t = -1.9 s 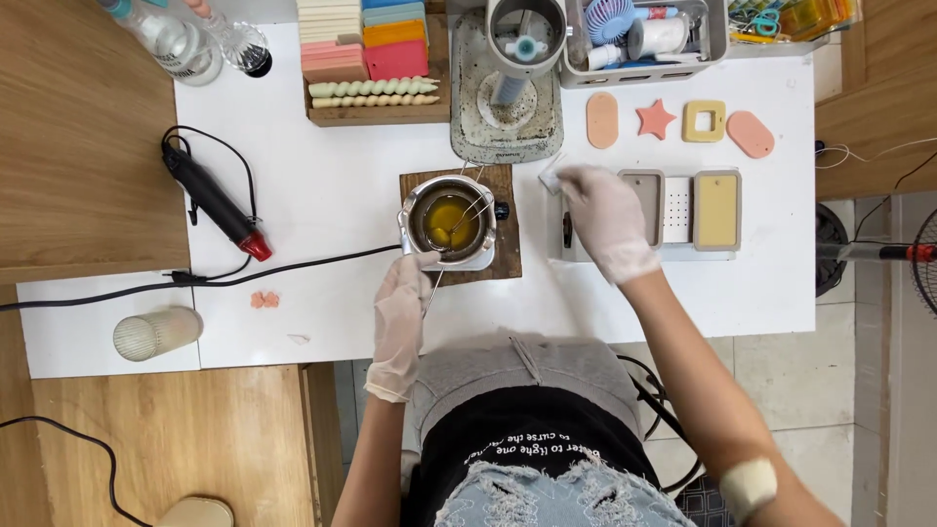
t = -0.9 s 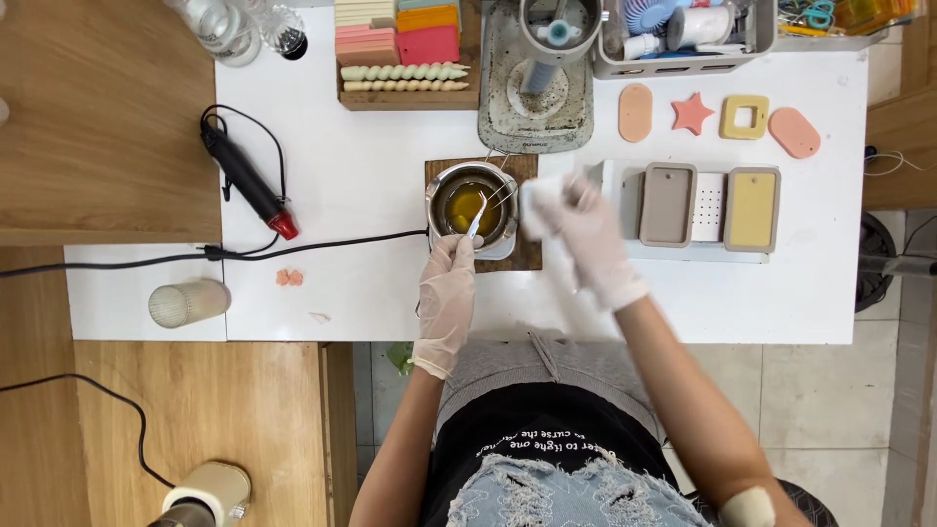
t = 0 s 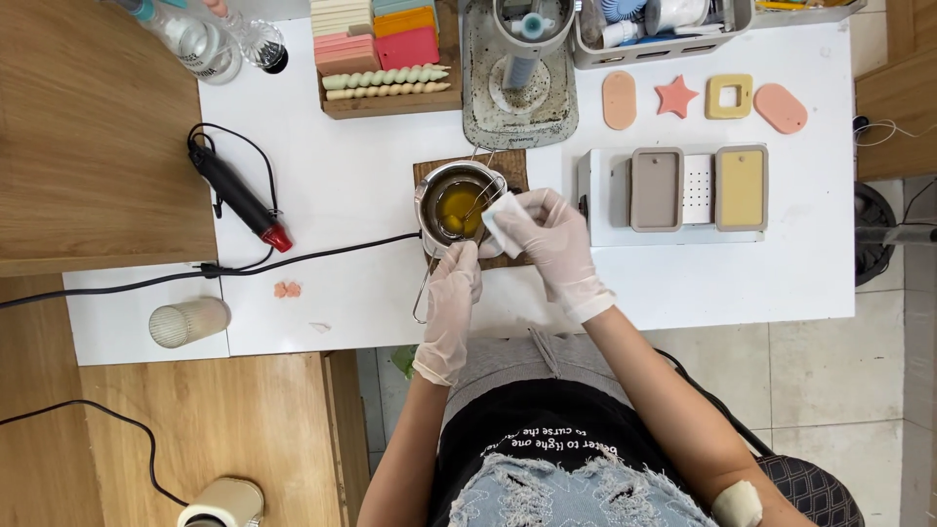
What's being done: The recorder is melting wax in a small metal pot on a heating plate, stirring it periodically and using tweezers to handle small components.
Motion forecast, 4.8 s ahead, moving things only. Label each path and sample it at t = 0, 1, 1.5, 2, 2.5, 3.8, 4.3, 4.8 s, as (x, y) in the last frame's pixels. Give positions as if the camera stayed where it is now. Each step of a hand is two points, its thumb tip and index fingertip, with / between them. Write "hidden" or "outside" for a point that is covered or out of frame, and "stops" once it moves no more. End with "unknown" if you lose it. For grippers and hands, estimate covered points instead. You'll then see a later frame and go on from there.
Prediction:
curved metal tweezers: (479, 234) (499, 247) (494, 241) (500, 240) (455, 237) (383, 261) (364, 280) (521, 288)
folded white tissue: (504, 222) (528, 228) (519, 225) (545, 205) (599, 249) (558, 196) (552, 135) (568, 131)
left hand: (472, 247)/(494, 254) (481, 263)/(499, 281) (478, 255)/(497, 271) (481, 252)/(482, 256) (444, 255)/(462, 260) (384, 287)/(401, 282) (368, 307)/(388, 298) (520, 308)/(505, 304)
right hand: (505, 215)/(513, 205) (521, 215)/(509, 212) (531, 209)/(508, 210) (564, 196)/(546, 183) (606, 246)/(597, 229) (555, 211)/(555, 198) (546, 141)/(556, 133) (516, 303)/(514, 307)

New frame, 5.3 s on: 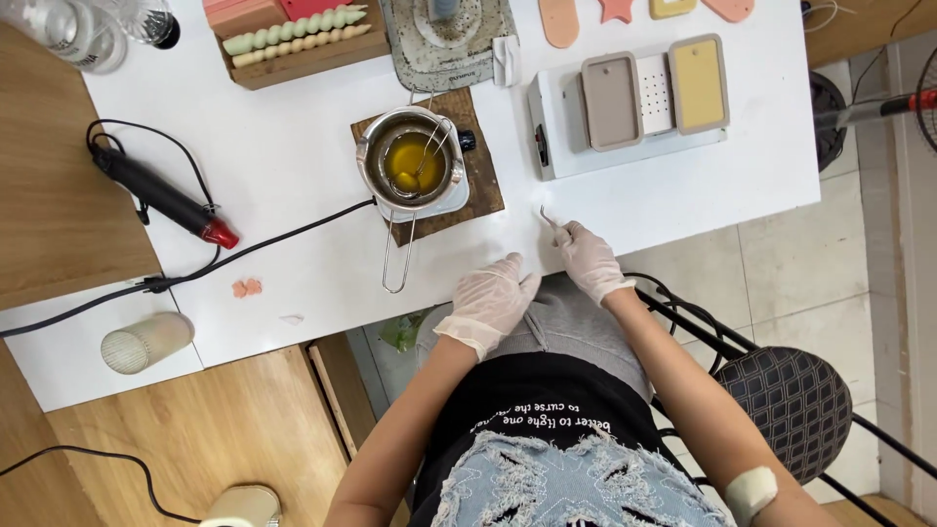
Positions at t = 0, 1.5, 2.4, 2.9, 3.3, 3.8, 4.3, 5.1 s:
curved metal tweezers: (552, 222) (536, 216) (535, 198) (532, 198) (539, 192) (530, 194) (514, 195) (518, 198)
left hand: (533, 277)/(514, 264) (499, 272)/(480, 260) (492, 274)/(475, 263) (491, 271)/(474, 259) (486, 272)/(469, 261) (483, 274)/(466, 263) stops
right hand: (558, 231)/(557, 240) (543, 218)/(548, 225) (541, 201)/(544, 210) (539, 202)/(541, 209) (543, 195)/(547, 205) (536, 198)/(542, 205) (523, 199)/(527, 206) (525, 202)/(530, 208)

